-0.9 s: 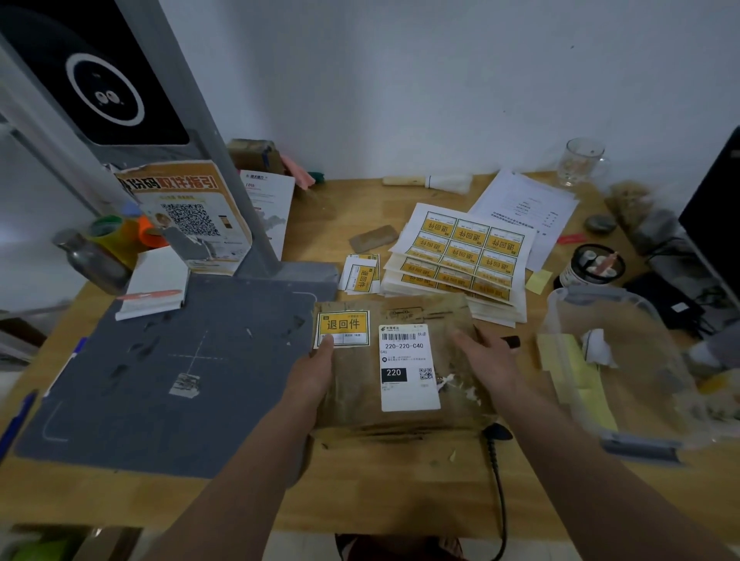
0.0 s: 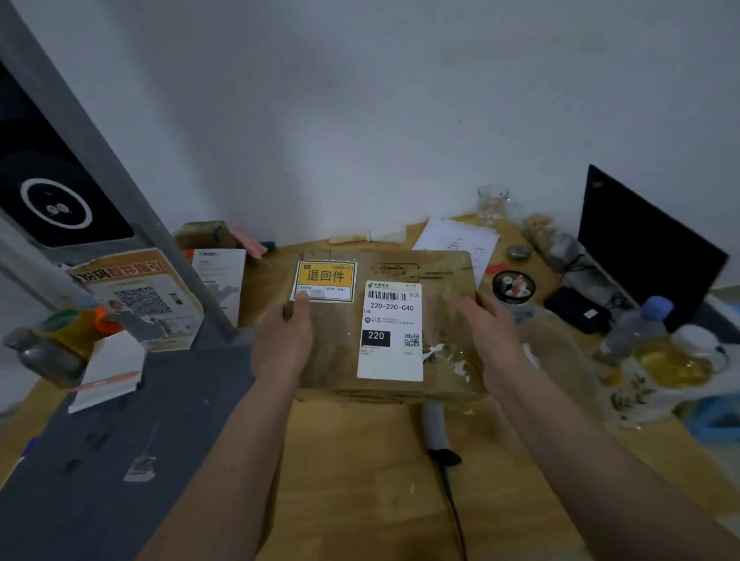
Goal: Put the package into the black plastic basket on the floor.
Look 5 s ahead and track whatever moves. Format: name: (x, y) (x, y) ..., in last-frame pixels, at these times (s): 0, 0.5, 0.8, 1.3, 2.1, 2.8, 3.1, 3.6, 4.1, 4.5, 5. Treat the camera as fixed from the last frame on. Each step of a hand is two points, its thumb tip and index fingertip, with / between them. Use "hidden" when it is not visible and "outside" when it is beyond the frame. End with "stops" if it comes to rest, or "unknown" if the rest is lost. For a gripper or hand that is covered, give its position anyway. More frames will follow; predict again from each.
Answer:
taped cardboard package with labels: (386, 326) (465, 350) (559, 460) outside hidden hidden hidden hidden hidden hidden hidden
left hand: (297, 291)/(292, 304) (379, 278)/(376, 287) (477, 342)/(468, 349) outside unknown
right hand: (450, 294)/(447, 291) (568, 347)/(559, 338) (723, 517)/(702, 499) unknown

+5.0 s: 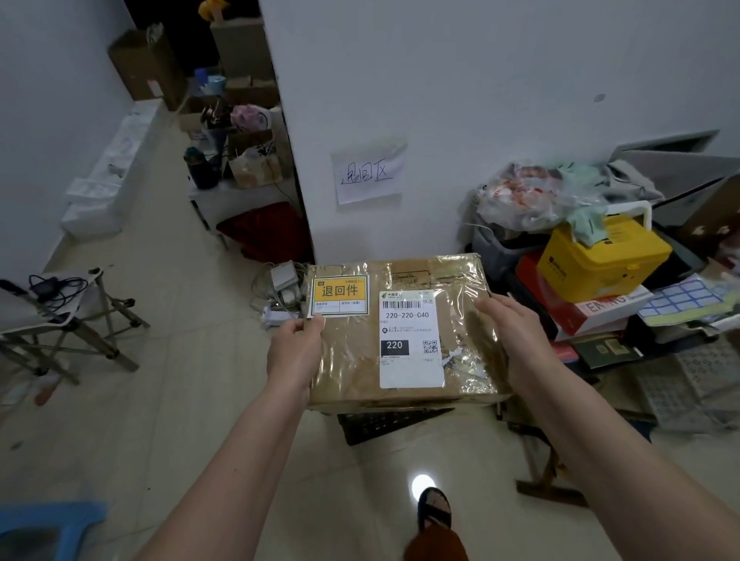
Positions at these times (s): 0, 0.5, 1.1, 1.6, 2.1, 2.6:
taped cardboard package with labels: (405, 333) (405, 271) (391, 277) (394, 329) (392, 356) (391, 353)
left hand: (317, 314)/(322, 321) (344, 264)/(346, 271) (348, 278)/(346, 283) (361, 336)/(357, 338) (369, 359)/(366, 359) (370, 356)/(368, 354)
right hand: (471, 303)/(464, 302) (449, 245)/(444, 245) (423, 258)/(419, 254) (419, 308)/(418, 307) (411, 343)/(410, 341) (409, 347)/(407, 344)

